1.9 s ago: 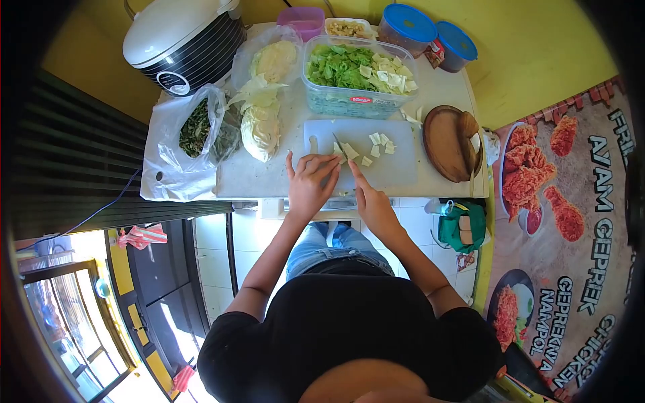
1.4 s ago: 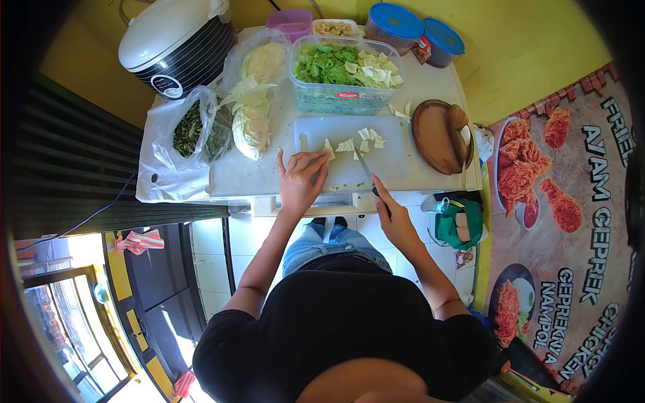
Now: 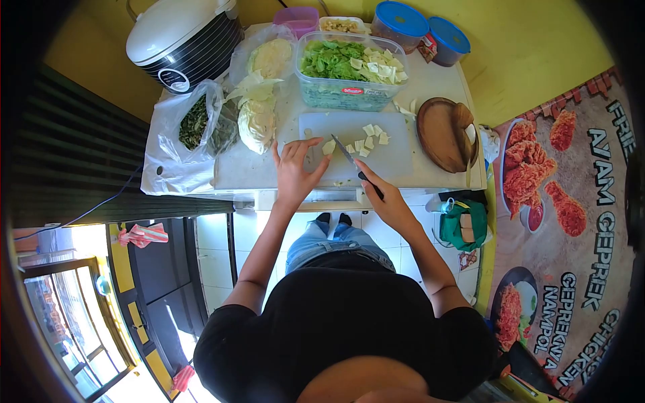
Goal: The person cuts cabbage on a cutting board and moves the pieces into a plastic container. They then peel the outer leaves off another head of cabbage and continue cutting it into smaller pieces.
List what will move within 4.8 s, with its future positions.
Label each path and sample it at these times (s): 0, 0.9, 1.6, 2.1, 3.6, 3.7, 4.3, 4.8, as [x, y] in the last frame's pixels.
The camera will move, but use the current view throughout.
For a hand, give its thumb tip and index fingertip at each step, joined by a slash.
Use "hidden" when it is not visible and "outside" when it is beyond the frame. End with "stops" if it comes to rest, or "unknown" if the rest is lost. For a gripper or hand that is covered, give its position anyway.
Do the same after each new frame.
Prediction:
black-handled kitchen knife: [356, 166] [356, 175] [414, 151] [406, 144] [371, 146] [372, 147] [374, 151] [394, 153]
bunch of small cabbage pieces: [356, 143] [356, 142] [381, 143] [388, 111] hidden hidden hidden hidden
large ragged cabbage leaf: [254, 90] [254, 90] [254, 90] [254, 90] [257, 87] [256, 85] [297, 97] [346, 121]
left hand: [322, 158]/[321, 141] [323, 159]/[318, 146] [388, 160]/[391, 143] [401, 109]/[381, 113] [261, 90]/[260, 78] [259, 87]/[254, 77] [289, 96]/[287, 86] [342, 157]/[341, 134]
right hand: [363, 184]/[358, 158] [368, 195]/[359, 170] [416, 170]/[417, 147] [408, 159]/[408, 138] [376, 163]/[373, 139] [377, 164]/[373, 141] [379, 169]/[376, 145] [396, 173]/[395, 149]

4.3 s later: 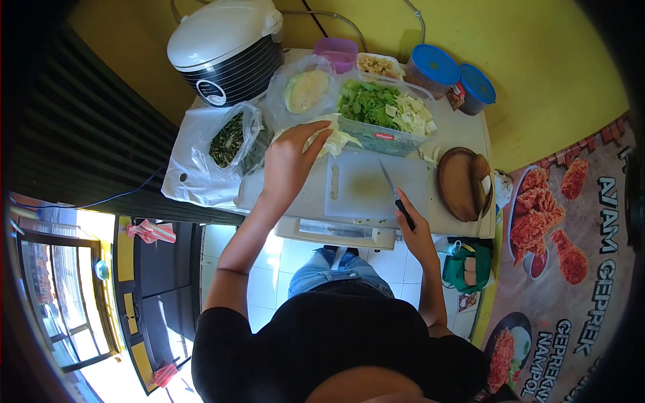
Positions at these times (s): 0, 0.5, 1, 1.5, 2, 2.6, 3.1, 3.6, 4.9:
black-handled kitchen knife: [395, 195] [414, 199] [412, 200] [390, 210] [396, 216] [404, 205] [410, 205] [401, 207] [399, 218]
small pale cabbage leaf: hidden [385, 189] [393, 207] [393, 207] [393, 207] [393, 207] [393, 207] [395, 191] [396, 184]
large ragged cabbage leaf: [334, 138] [374, 164] [375, 165] [362, 166] [358, 163] [353, 159] [328, 159] stops
left hand: [327, 136]/[325, 126] [365, 197]/[368, 176] [377, 188]/[377, 174] [348, 170]/[358, 164] [355, 180]/[363, 169] [349, 181]/[356, 168] [350, 194]/[356, 175] [376, 199]/[382, 188] [373, 199]/[377, 187]
right hand: [398, 213]/[399, 190] [413, 218]/[415, 196] [411, 217]/[415, 193] [391, 229]/[392, 204] [402, 234]/[399, 214] [408, 223]/[407, 201] [413, 219]/[412, 200] [402, 221]/[403, 199] [402, 241]/[405, 216]

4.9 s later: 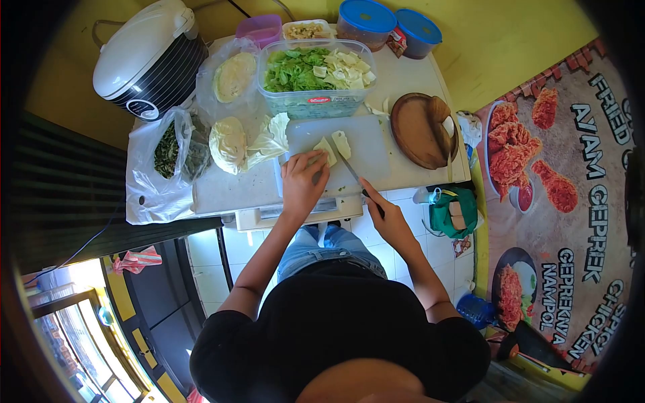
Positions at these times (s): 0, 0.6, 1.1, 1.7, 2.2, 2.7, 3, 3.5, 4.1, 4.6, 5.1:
black-handled kitchen knife: [359, 181] [371, 174] [370, 163] [371, 168] [360, 164] [365, 176] [357, 170] [333, 176] [334, 178] [356, 191] [355, 176]
small pale cabbage leaf: [333, 148] [350, 144] [351, 140] [347, 140] [345, 145] [342, 147] [326, 161] [315, 158] [315, 156] [336, 154] [338, 154]
left hand: [326, 168]/[327, 155] [339, 159]/[341, 142] [340, 164]/[341, 146] [339, 163]/[340, 145] [336, 163]/[338, 154] [337, 165]/[338, 154] [316, 171]/[316, 157] [317, 175]/[318, 164] [315, 176]/[314, 167] [324, 170]/[328, 150] [330, 177]/[329, 162]
right hand: [368, 204]/[364, 177] [376, 186]/[374, 163] [374, 179]/[370, 156] [378, 186]/[373, 162] [366, 182]/[362, 157] [371, 195]/[366, 171] [363, 188]/[357, 166] [341, 193]/[336, 167] [343, 200]/[337, 171] [365, 211]/[360, 184] [362, 195]/[358, 171]

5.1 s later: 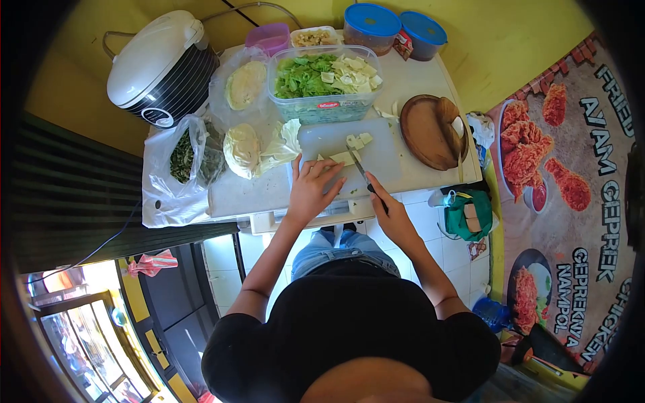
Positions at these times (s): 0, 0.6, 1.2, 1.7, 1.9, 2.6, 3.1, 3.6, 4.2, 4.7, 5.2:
black-handled kitchen knife: [366, 178] [358, 169] [356, 179] [351, 172] [362, 189] [352, 175] [344, 183] [360, 191] [382, 186] [364, 182] [362, 175]
left hand: [342, 180]/[341, 166] [340, 179]/[341, 166] [337, 175]/[336, 164] [336, 175]/[337, 165] [334, 174]/[336, 164] [320, 185]/[322, 172] [324, 181]/[324, 167] [321, 181]/[321, 170] [338, 181]/[342, 167] [345, 186]/[345, 170] [327, 184]/[321, 165]
right hand: [373, 197]/[368, 173] [366, 194]/[362, 167] [365, 196]/[359, 171] [360, 195]/[355, 167] [370, 209]/[365, 183] [363, 192]/[355, 168] [353, 202]/[345, 177] [370, 210]/[363, 185] [388, 203]/[383, 180] [372, 203]/[367, 177] [370, 194]/[364, 170]

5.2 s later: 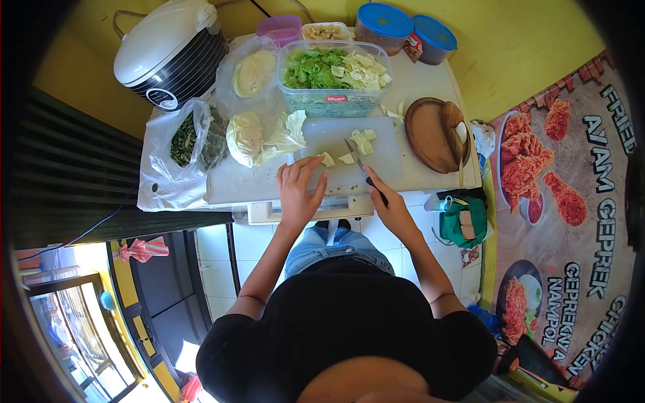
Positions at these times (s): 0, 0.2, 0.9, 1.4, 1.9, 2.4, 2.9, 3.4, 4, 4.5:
black-handled kitchen knife: [364, 171] [361, 171] [350, 178] [348, 179] [392, 174] [400, 161] [388, 149] [381, 145] [375, 148] [376, 161]
small pale cabbage leaf: [349, 152] [347, 153] [344, 154] [345, 153] [363, 146] [367, 148] [363, 83] hidden hidden hidden
left hand: [328, 177]/[324, 158] [332, 174]/[325, 157] [327, 167]/[317, 141] [325, 165]/[319, 144] [361, 174]/[361, 132] [378, 156]/[371, 152] [384, 81]/[365, 85] [377, 65]/[372, 38] [370, 90]/[369, 67] [303, 107]/[303, 88]
right hand: [371, 191]/[366, 167] [367, 190]/[362, 166] [358, 195]/[352, 170] [356, 198]/[350, 172] [395, 193]/[393, 170] [402, 178]/[403, 155] [393, 170]/[390, 149] [388, 162]/[383, 141] [382, 165]/[377, 144] [383, 177]/[378, 154]

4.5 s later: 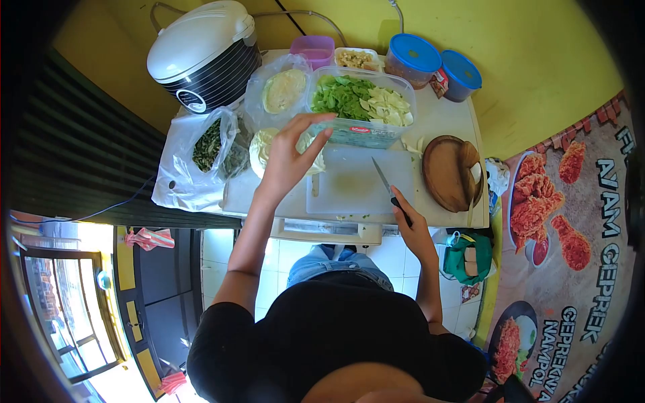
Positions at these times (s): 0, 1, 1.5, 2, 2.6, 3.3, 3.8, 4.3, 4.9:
black-handled kitchen knife: [391, 193] [385, 198] [369, 193] [369, 197] [371, 191] [369, 191] [369, 199] [366, 198] [376, 213]
large ragged cabbage leaf: [312, 155] [355, 180] stops
left hand: [329, 136]/[330, 116] [344, 171]/[342, 157] [341, 193]/[349, 180] [343, 193]/[350, 178] [348, 194]/[350, 182] [348, 192]/[350, 181] [347, 193]/[350, 182] [350, 194]/[350, 181] [329, 189]/[332, 175]
right hand: [395, 210]/[394, 187] [387, 217]/[388, 194] [373, 208]/[372, 185] [373, 209]/[370, 187] [377, 205]/[371, 188] [375, 201]/[369, 182] [373, 215]/[369, 194] [369, 218]/[369, 191] [380, 231]/[379, 205]

